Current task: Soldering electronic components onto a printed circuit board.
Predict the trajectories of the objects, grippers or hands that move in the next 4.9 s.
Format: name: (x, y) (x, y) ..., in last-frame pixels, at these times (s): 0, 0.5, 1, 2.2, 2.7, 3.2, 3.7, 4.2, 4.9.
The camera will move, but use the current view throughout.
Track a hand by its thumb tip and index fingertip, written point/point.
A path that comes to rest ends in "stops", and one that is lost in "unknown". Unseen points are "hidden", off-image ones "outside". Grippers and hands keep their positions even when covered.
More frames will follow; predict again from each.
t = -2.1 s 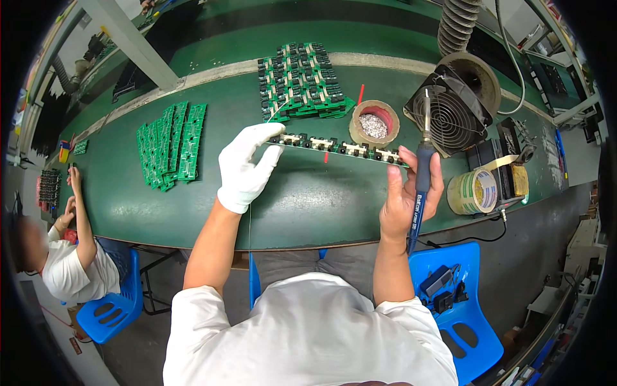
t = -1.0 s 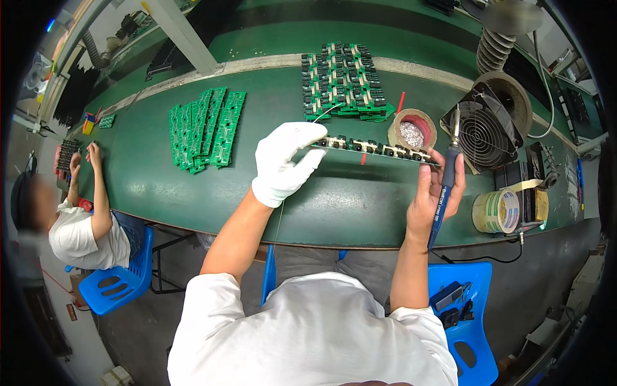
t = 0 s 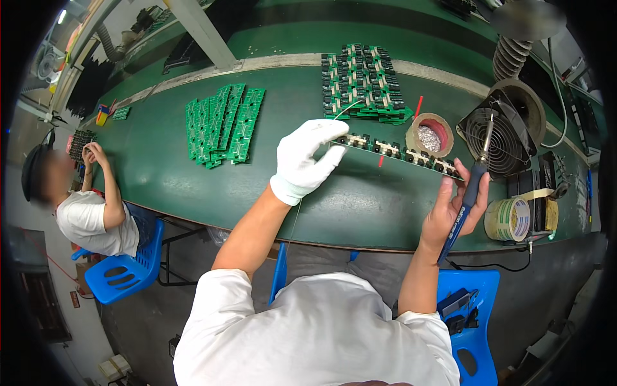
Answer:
long green circuit board strip: (397, 152) (395, 154) (399, 153) (401, 159) (407, 183) (430, 184) (440, 174) (428, 176) (428, 176)
blue-handled soldering iron: (474, 183) (464, 181) (473, 184) (466, 173) (474, 216) (453, 228) (453, 230) (494, 201) (476, 202)
thin solder wire: (343, 111) (342, 117) (340, 111) (358, 132) (366, 131) (364, 177) hidden hidden (415, 141)
left hand: (341, 150)/(345, 130) (338, 154)/(343, 134) (340, 147)/(344, 129) (351, 164)/(355, 149) (362, 164)/(367, 147) (436, 137)/(437, 130) (444, 128)/(443, 112) (396, 155)/(407, 142) (399, 148)/(411, 134)
right hand: (448, 181)/(484, 170) (439, 175)/(474, 161) (447, 181)/(483, 170) (443, 170)/(474, 153) (445, 215)/(484, 206) (427, 230)/(460, 215) (429, 225)/(460, 207) (485, 205)/(502, 193) (472, 209)/(484, 194)

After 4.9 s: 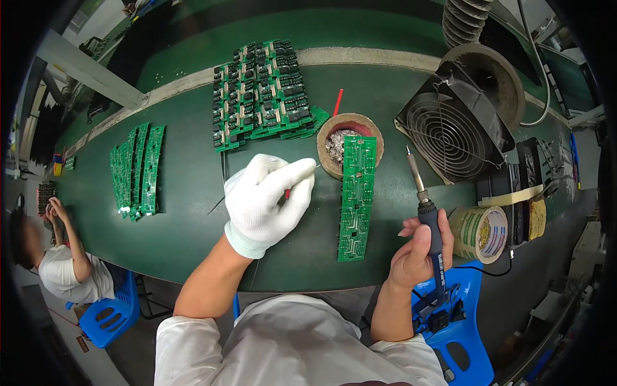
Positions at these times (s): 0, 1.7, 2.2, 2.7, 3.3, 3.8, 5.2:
blue-handled soldering iron: (429, 220) (396, 219) (409, 226) (409, 227) (399, 248) (399, 248) (389, 274)
thin solder wire: (319, 165) (336, 168) (332, 166) (332, 171) (337, 186) (335, 188) (336, 219)
left hand: (300, 178)/(307, 160) (315, 184)/(324, 168) (310, 183)/(321, 166) (309, 187)/(318, 174) (313, 197)/(322, 187) (310, 199)/(320, 191) (311, 223)/(324, 220)
right hand: (422, 231)/(440, 207) (383, 223)/(399, 209) (400, 228)/(414, 213) (402, 230)/(415, 216) (394, 251)/(407, 235) (392, 249)/(405, 239) (381, 275)/(400, 264)

